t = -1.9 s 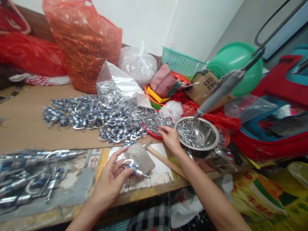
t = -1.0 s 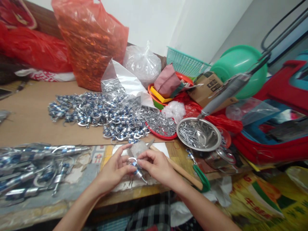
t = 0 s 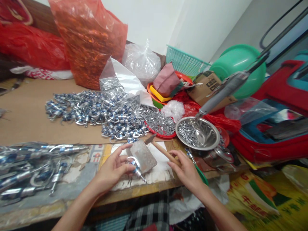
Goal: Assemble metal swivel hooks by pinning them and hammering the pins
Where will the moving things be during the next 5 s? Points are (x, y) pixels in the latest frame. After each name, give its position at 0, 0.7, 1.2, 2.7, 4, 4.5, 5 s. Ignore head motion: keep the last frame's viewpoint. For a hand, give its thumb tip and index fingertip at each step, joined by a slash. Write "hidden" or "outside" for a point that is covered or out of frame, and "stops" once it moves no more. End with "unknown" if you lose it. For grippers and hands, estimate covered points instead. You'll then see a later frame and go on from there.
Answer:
wooden-handled hammer: (169, 157) (165, 169) (173, 165) stops
left hand: (136, 165)/(132, 146) (136, 165)/(131, 144) (138, 165)/(139, 165) (138, 163)/(140, 167) (136, 167)/(131, 146) stops
right hand: (170, 162)/(167, 157) (173, 178)/(165, 165) (164, 130)/(162, 128) (152, 172)/(142, 169) (163, 126)/(161, 125) (138, 164)/(131, 163) (154, 167)/(143, 155)

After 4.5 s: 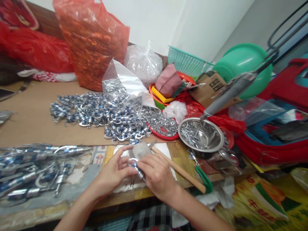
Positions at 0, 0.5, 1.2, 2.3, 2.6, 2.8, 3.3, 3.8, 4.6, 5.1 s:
wooden-handled hammer: (177, 168) (177, 168) (166, 174) (183, 168) stops
silver and blue swivel hook: hidden hidden hidden hidden (105, 133) (101, 135) (141, 165) (143, 165) (144, 166) (143, 171)
left hand: (138, 169)/(134, 148) (139, 169)/(134, 148) (139, 168)/(134, 146) (104, 127)/(101, 124) (107, 136)/(104, 130) (104, 138)/(104, 134) (136, 165)/(139, 162) (138, 166)/(140, 161) (139, 167)/(138, 153) (139, 168)/(140, 167)
right hand: (141, 166)/(134, 165) (156, 169)/(146, 157) (176, 180)/(162, 166) (162, 132)/(161, 128) (157, 128)/(156, 128) (158, 128)/(157, 129) (157, 131)/(158, 127) (163, 128)/(162, 127) (146, 155)/(141, 157) (140, 160)/(139, 158)

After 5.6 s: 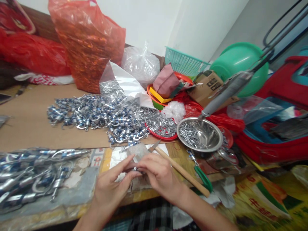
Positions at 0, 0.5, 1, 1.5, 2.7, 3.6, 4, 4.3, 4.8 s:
wooden-handled hammer: (180, 169) (180, 169) (180, 169) (180, 169) (180, 169) (170, 160) (168, 175) (168, 173) (177, 164)
silver and blue swivel hook: (137, 169) (143, 174) (141, 170) (137, 168) (137, 173) (136, 172) (137, 174) (137, 174) (140, 171)
left hand: (135, 171)/(134, 155) (137, 172)/(140, 170) (136, 175)/(141, 175) (136, 169)/(129, 148) (136, 167)/(127, 143) (136, 167)/(126, 142) (136, 167)/(126, 143) (136, 167)/(126, 143) (136, 166)/(136, 167)
right hand: (142, 166)/(133, 169) (145, 182)/(142, 170) (147, 177)/(142, 173) (138, 171)/(137, 172) (137, 167)/(135, 168) (170, 162)/(169, 157) (172, 178)/(160, 165) (170, 175)/(161, 162) (165, 131)/(161, 130)

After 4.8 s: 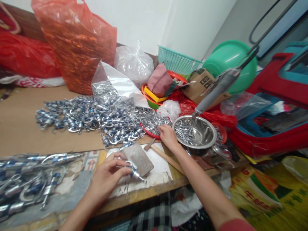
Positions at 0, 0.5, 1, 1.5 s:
silver and blue swivel hook: (135, 172) (136, 172) (130, 167) (131, 166)
right hand: (160, 131)/(157, 130) (155, 127)/(154, 126) (132, 165)/(129, 169) (140, 175)/(130, 175)

